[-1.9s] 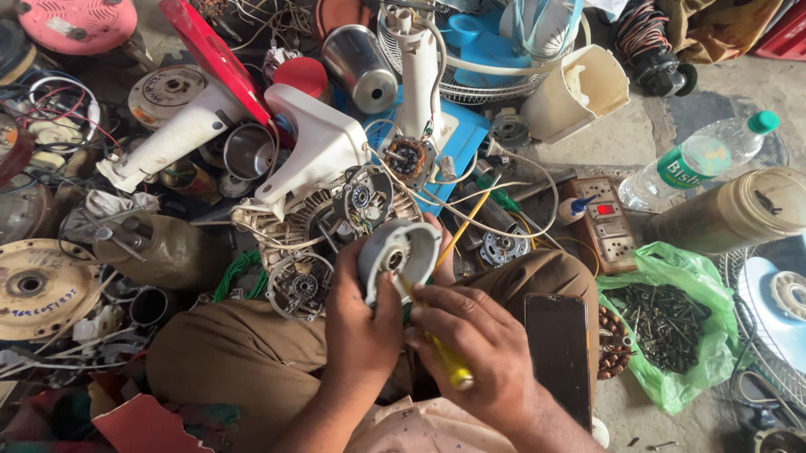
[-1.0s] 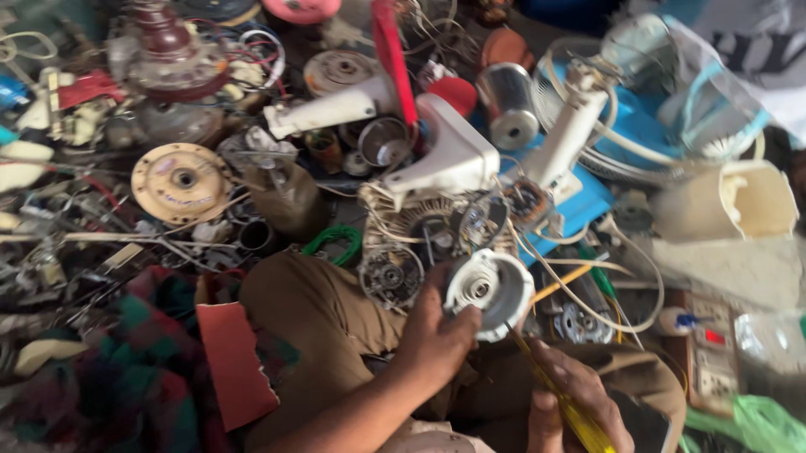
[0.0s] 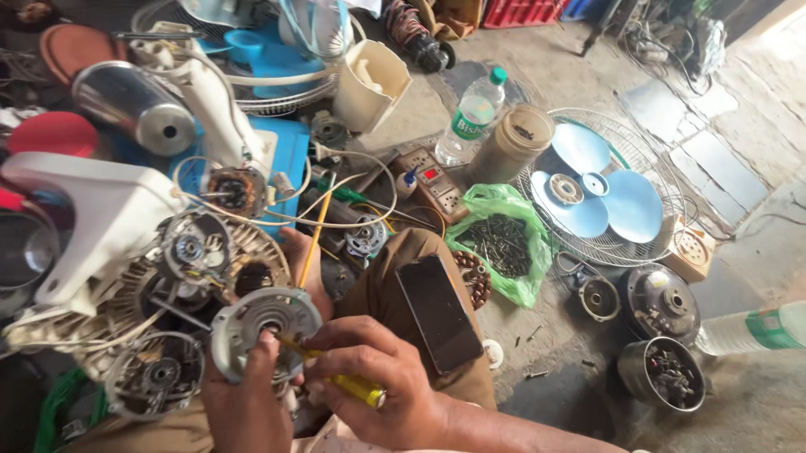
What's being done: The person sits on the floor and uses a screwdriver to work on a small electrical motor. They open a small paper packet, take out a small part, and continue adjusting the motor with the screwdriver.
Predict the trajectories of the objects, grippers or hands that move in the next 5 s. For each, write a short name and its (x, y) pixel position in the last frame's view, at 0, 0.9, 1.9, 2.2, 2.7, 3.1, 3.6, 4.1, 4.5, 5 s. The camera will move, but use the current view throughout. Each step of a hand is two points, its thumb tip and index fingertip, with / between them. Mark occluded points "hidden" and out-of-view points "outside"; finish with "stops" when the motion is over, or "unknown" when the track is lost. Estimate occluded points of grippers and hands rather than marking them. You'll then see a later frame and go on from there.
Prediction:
grey round motor end cover: (266, 333) (241, 310) (236, 306) (243, 307) (269, 242) (269, 256) (279, 273) (236, 293) (291, 306) (225, 294)
yellow-handled screwdriver: (340, 375) (332, 341) (353, 298) (359, 298) (453, 234) (396, 287) (394, 296) (455, 275) (484, 272) (354, 316)
left hand: (267, 336)/(256, 316) (267, 349)/(217, 308) (233, 349)/(216, 305) (237, 351)/(223, 305) (267, 277)/(241, 234) (274, 286)/(254, 243) (284, 303)/(279, 272) (245, 310)/(231, 278) (279, 309)/(257, 295) (181, 332)/(206, 303)
right hand: (316, 388)/(316, 369) (303, 345)/(306, 327) (338, 308)/(328, 288) (345, 300)/(341, 286) (463, 220)/(441, 227) (366, 290)/(378, 268) (354, 300)/(374, 277) (432, 269)/(432, 268) (456, 279)/(444, 269) (331, 348)/(324, 332)

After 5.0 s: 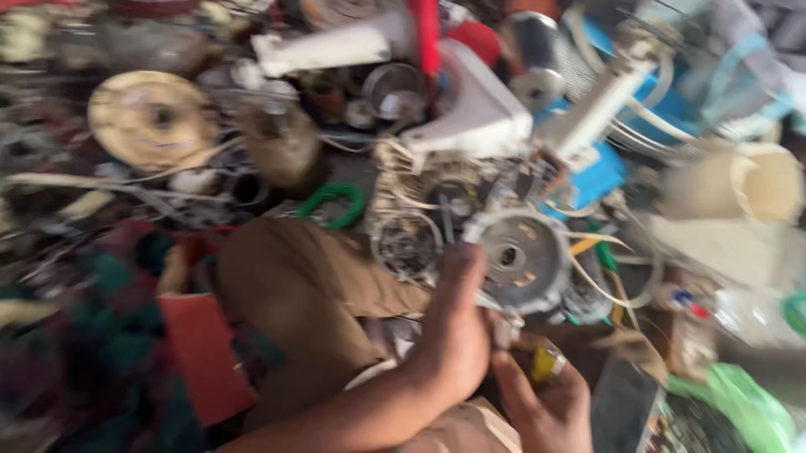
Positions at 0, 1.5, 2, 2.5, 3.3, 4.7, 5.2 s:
grey round motor end cover: (515, 259) (510, 234) (511, 235) (512, 236) (426, 248) hidden (415, 235)
yellow-handled screwdriver: (544, 362) hidden hidden hidden (475, 261) hidden hidden
small white packet of washers: hidden hidden hidden hidden hidden (61, 327) (93, 284)
green and red plaid cloth: (107, 346) (107, 346) (107, 346) (74, 367) (135, 318) (320, 259) (310, 330)
torn red and brown cardboard piece: (204, 346) (204, 346) (204, 346) (204, 346) (204, 346) (181, 185) (215, 180)
left hand: (469, 254)/(490, 248) (507, 254)/(497, 227) (254, 220)/(219, 184) (168, 258)/(105, 250) (124, 304)/(105, 309) (162, 239)/(149, 239) (177, 293)/(149, 280)

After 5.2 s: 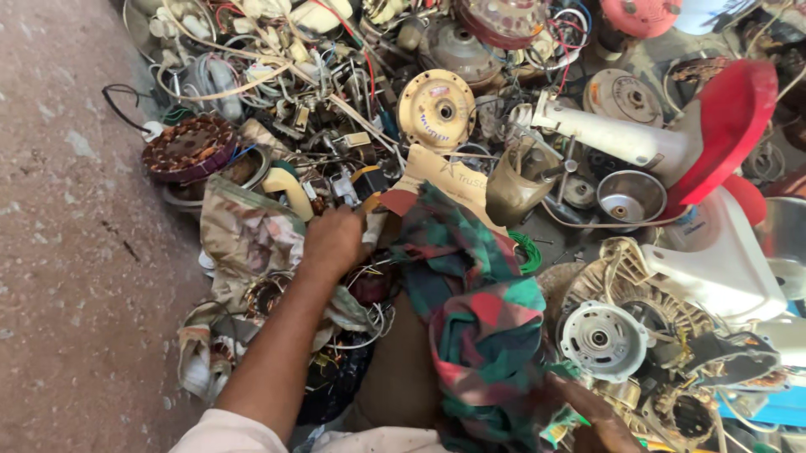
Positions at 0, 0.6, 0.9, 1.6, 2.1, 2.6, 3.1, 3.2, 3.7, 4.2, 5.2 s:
yellow-handled screwdriver: hidden (612, 445) (569, 330) (578, 333) (585, 337) (579, 337) (579, 336) (579, 337) (585, 336) hidden hidden
small white packet of washers: (374, 221) (415, 203) (523, 286) (524, 281) (542, 286) (533, 282) (537, 285) (536, 287) (548, 292) (554, 315) (572, 337)
left hand: (372, 247)/(361, 224) (400, 229)/(396, 210) (506, 328)/(508, 308) (505, 313)/(504, 304) (531, 322)/(519, 295) (528, 327)/(526, 296) (521, 297)/(522, 278) (521, 295)/(521, 280) (508, 313)/(527, 289) (544, 274)/(544, 264) (575, 289)/(568, 293)
right hand: (559, 400)/(534, 359) (560, 403)/(568, 369) (540, 317)/(536, 336) (543, 315)/(539, 326) (548, 321)/(547, 321) (546, 320)/(544, 328) (547, 319)/(539, 321) (546, 318)/(539, 320) (558, 319)/(555, 325) (596, 325)/(575, 303) (587, 349)/(589, 323)

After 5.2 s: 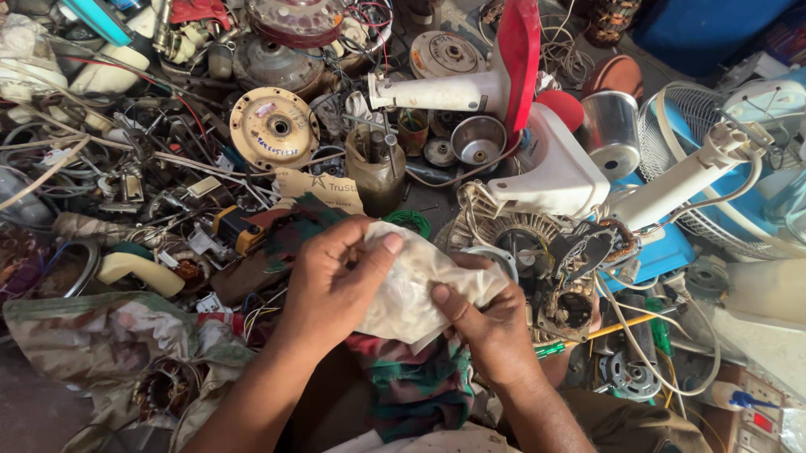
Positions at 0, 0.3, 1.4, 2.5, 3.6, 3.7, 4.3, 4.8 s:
yellow-handled screwdriver: hidden (489, 288) (535, 309) (596, 411) outside outside outside outside
small white packet of washers: (416, 287) (411, 294) (451, 312) (526, 310) (571, 377) (580, 381) (574, 355) (541, 299)
left hand: (400, 245)/(401, 250) (414, 276)/(412, 253) (423, 258)/(423, 252) (500, 274)/(492, 266) (549, 321)/(544, 312) (556, 327)/(550, 317) (562, 371)/(571, 340) (526, 333)/(541, 306)
right hand: (440, 290)/(442, 266) (449, 279)/(442, 275) (507, 305)/(506, 298) (557, 399)/(551, 383) outside outside outside outside

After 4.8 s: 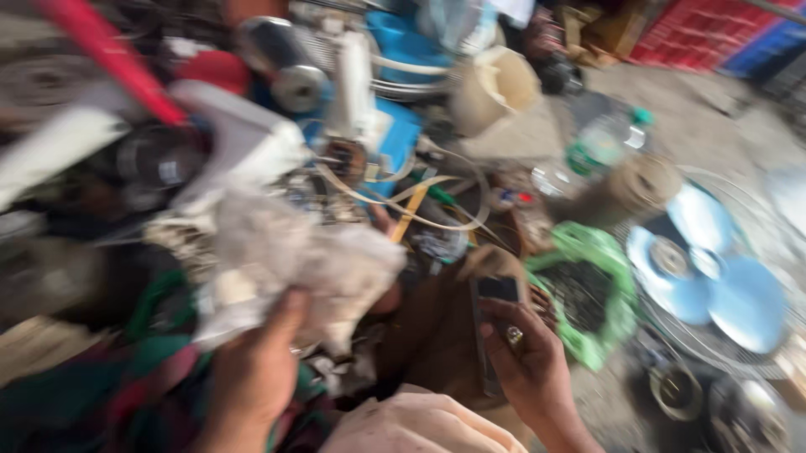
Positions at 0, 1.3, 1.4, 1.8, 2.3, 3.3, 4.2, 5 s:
yellow-handled screwdriver: (514, 336) hidden hidden hidden hidden hidden hidden (347, 298)
small white packet of washers: (296, 267) (311, 315) (319, 294) (334, 296) (335, 305) (349, 288) (342, 324) (267, 353)
left hand: (307, 305)/(302, 271) (263, 323)/(254, 300) (274, 325)/(265, 308) (315, 341)/(303, 325) (296, 322)/(284, 311) (324, 345)/(318, 336) (312, 382)/(301, 378) (225, 341)/(221, 334)
right hand: (489, 329)/(491, 305) (336, 263)/(334, 250) (340, 261)/(336, 250) (338, 281)/(329, 263) (343, 287)/(323, 268) (349, 284)/(337, 265) (355, 274)/(346, 255) (324, 313)/(322, 295)

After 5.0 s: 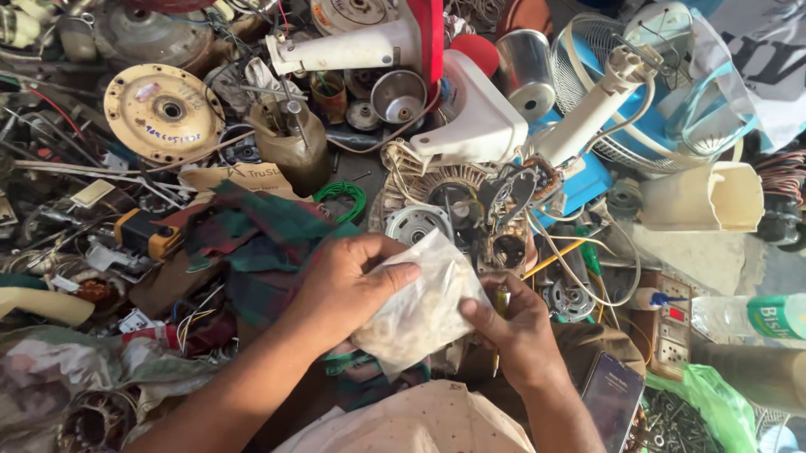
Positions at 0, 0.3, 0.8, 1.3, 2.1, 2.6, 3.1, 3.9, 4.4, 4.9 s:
yellow-handled screwdriver: (500, 302) (526, 285) hidden hidden (466, 265) (447, 256) (457, 250) (461, 251) (431, 256) (355, 288)
small white packet of washers: (422, 302) (433, 305) (462, 295) (480, 254) (383, 206) (382, 232) (387, 234) (379, 234) (373, 223) (366, 230)
left hand: (414, 273)/(408, 265) (412, 273)/(410, 268) (438, 278)/(435, 273) (438, 292)/(408, 285) (396, 290)/(387, 262) (388, 259)/(370, 253) (368, 252)/(364, 251) (345, 233)/(336, 230) (355, 244)/(344, 243) (335, 266)/(335, 247)
right hand: (477, 301)/(477, 285) (517, 291)/(495, 272) (481, 265)/(483, 246) (480, 234)/(485, 218) (431, 271)/(439, 249) (413, 253)/(407, 261) (422, 240)/(428, 253) (420, 260)/(432, 236) (398, 252)/(402, 244) (344, 292)/(338, 282)

